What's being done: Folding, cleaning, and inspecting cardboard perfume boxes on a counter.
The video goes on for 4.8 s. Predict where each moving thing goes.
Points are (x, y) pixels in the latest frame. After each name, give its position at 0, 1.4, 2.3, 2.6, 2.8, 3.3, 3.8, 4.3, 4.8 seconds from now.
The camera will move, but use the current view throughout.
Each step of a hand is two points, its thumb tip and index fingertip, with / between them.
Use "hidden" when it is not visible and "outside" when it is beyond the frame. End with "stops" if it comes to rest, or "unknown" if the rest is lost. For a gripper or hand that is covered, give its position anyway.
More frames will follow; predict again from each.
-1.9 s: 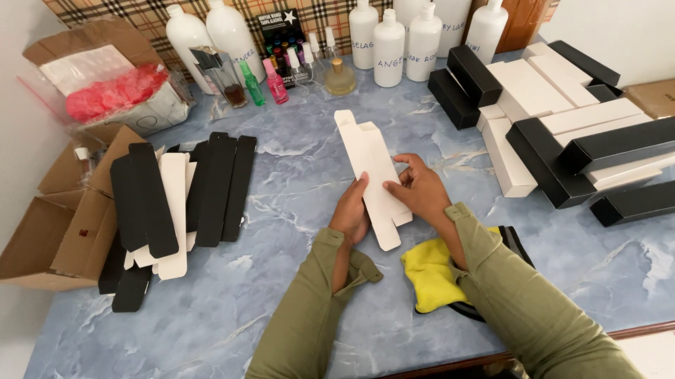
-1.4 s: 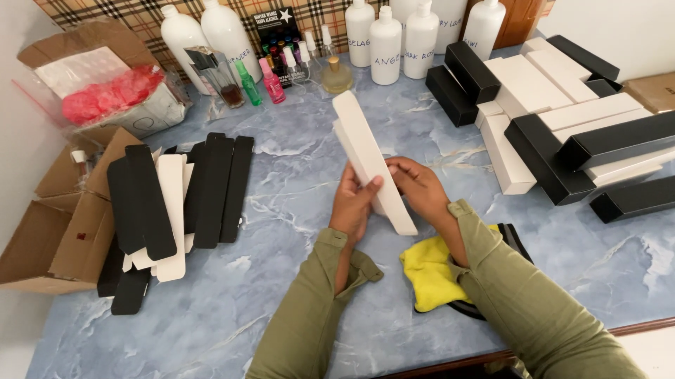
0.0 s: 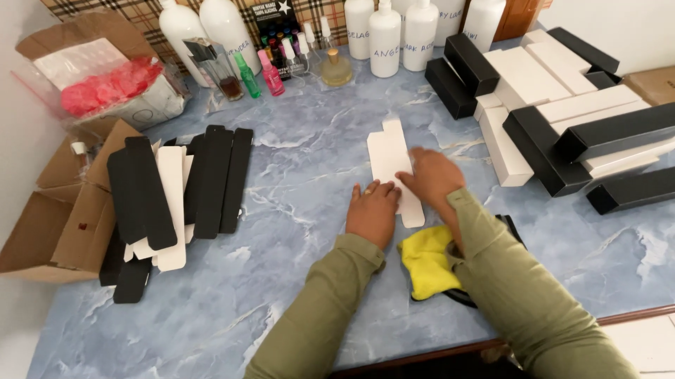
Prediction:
flattened white perfume box: (393, 172) (406, 194) (410, 171) (408, 178) (408, 178) (404, 180) (391, 157) (395, 180) (387, 190)
yellow cleaning cloth with dark trim: (438, 260) (416, 142) (428, 184) (426, 181) (426, 181) (417, 175) (423, 169) (449, 145) (403, 170)
left hand: (394, 207)/(400, 191) (399, 233)/(407, 212) (405, 231)/(404, 215) (404, 222)/(387, 197) (401, 215)/(388, 193) (413, 209)/(394, 178) (402, 217)/(414, 182) (425, 243)/(411, 208) (428, 257)/(407, 219)
right hand: (401, 175)/(413, 157) (406, 148)/(395, 135) (414, 191)/(403, 175) (409, 189)/(401, 176) (407, 189)/(401, 178) (400, 180)/(400, 165) (415, 168)/(415, 164) (447, 159)/(460, 142) (388, 181)/(376, 168)

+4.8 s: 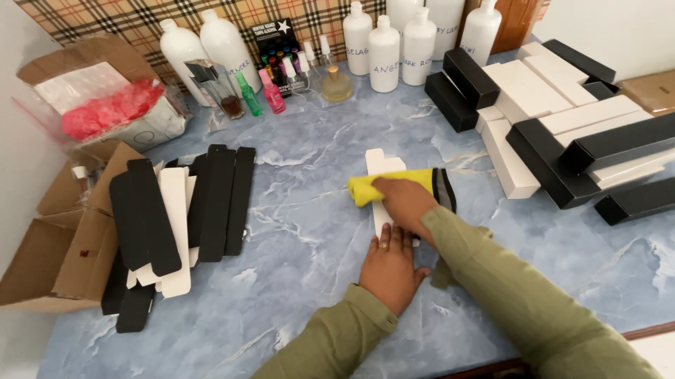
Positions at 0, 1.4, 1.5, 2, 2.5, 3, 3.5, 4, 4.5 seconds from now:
flattened white perfume box: (386, 205) (390, 205) (390, 206) (389, 184) (386, 193) (376, 185) (379, 172) (380, 171) (369, 169)
yellow cleaning cloth with dark trim: (401, 184) (398, 172) (396, 163) (418, 195) (474, 212) stops
left hand: (429, 272)/(407, 234) (430, 279)/(407, 237) (430, 277)/(407, 238) (431, 277)/(406, 236) (395, 236)/(397, 229) (374, 226)/(361, 184) (371, 206)/(346, 177) (372, 208)/(354, 178) (370, 204)/(343, 174)
right hand: (386, 195)/(374, 182) (386, 181)/(372, 167) (384, 170)/(370, 158) (410, 216)/(398, 200) (403, 210)/(406, 178) (364, 214)/(377, 175) (391, 193)/(386, 170) (390, 192)/(391, 170) (388, 199)/(394, 169)

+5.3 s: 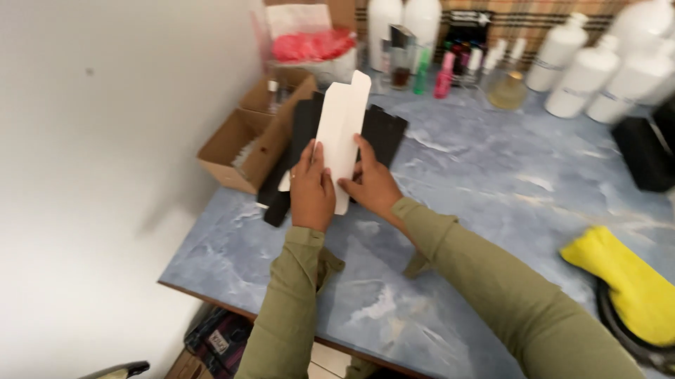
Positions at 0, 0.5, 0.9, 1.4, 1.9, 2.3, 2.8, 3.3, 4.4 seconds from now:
flattened white perfume box: (341, 137) (308, 145) (319, 151) (309, 134) (305, 135) (305, 142) stops
left hand: (327, 172)/(320, 142) (309, 180)/(309, 161) (310, 181)/(312, 161) (302, 167)/(303, 149) (310, 182)/(313, 165) (458, 212)/(476, 200) (565, 234)/(577, 217) (620, 235)/(635, 210) outside
right hand: (341, 183)/(356, 137) (312, 177)/(308, 158) (314, 179)/(315, 161) (305, 167)/(306, 144) (339, 162)/(342, 131) (547, 193)/(558, 164) (558, 246)/(584, 215) (607, 232)/(647, 200) outside

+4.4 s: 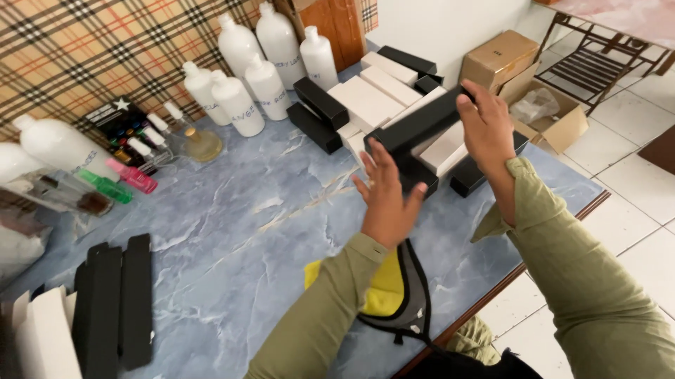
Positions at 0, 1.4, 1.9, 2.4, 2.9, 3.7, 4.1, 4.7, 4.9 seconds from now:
assembled black perfume box: (420, 122) (269, 199) (260, 201) (279, 195) (288, 191) stops
left hand: (425, 188)/(377, 144) (237, 239)/(214, 221) (233, 240)/(203, 223) (242, 238)/(219, 218) (266, 242)/(245, 223) (259, 242)/(233, 219) (256, 238)/(242, 222) (241, 235)/(241, 225) (248, 238)/(237, 219)
right hand: (460, 95)/(463, 79) (295, 185)/(291, 168) (285, 196)/(282, 172) (302, 176)/(296, 161) (268, 208)/(295, 173) (310, 160)/(319, 148) (274, 210)/(288, 181) (292, 172)/(299, 148) (298, 166)/(303, 151)

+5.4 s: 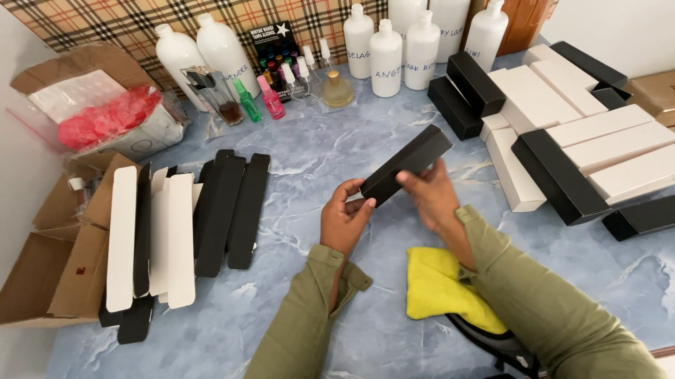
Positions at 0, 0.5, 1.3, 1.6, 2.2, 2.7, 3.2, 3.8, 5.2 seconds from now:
assembled black perfume box: (405, 166) (395, 170) (374, 159) (398, 163) (395, 153) (402, 167) (390, 165) (409, 169) (383, 174)
left hand: (371, 202)/(362, 181) (350, 192)/(352, 180) (341, 190)/(323, 165) (356, 195)/(342, 169) (375, 203)/(367, 185) (377, 209)/(368, 181) (345, 190)/(338, 174) (377, 210)/(370, 191) (373, 202)/(370, 181)
right hand: (399, 174)/(422, 149) (419, 156)/(451, 131) (410, 171)/(422, 137) (437, 152)/(447, 127) (373, 199)/(398, 151) (386, 188)/(414, 155) (432, 149)/(431, 133) (446, 144)/(446, 133) (401, 173)/(391, 153)

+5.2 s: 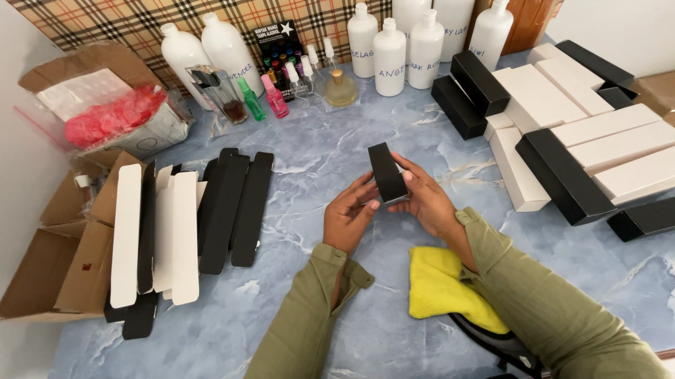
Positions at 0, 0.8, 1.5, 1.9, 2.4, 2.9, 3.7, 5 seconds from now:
assembled black perfume box: (387, 174) (371, 163) (396, 166) (398, 163) (406, 164) (407, 167) (380, 168) (364, 163)
left hand: (377, 202)/(374, 180) (377, 203)/(359, 172) (356, 193)/(330, 168) (372, 199)/(344, 169) (383, 205)/(359, 176) (380, 203)/(359, 175) (345, 199)/(328, 168) (326, 183)/(313, 163)
right hand: (406, 173)/(396, 152) (380, 202)/(380, 169) (421, 167)/(434, 134) (437, 154)/(441, 132) (410, 165)/(435, 144) (405, 167)/(423, 152) (403, 177)/(417, 142) (401, 181)/(411, 139)

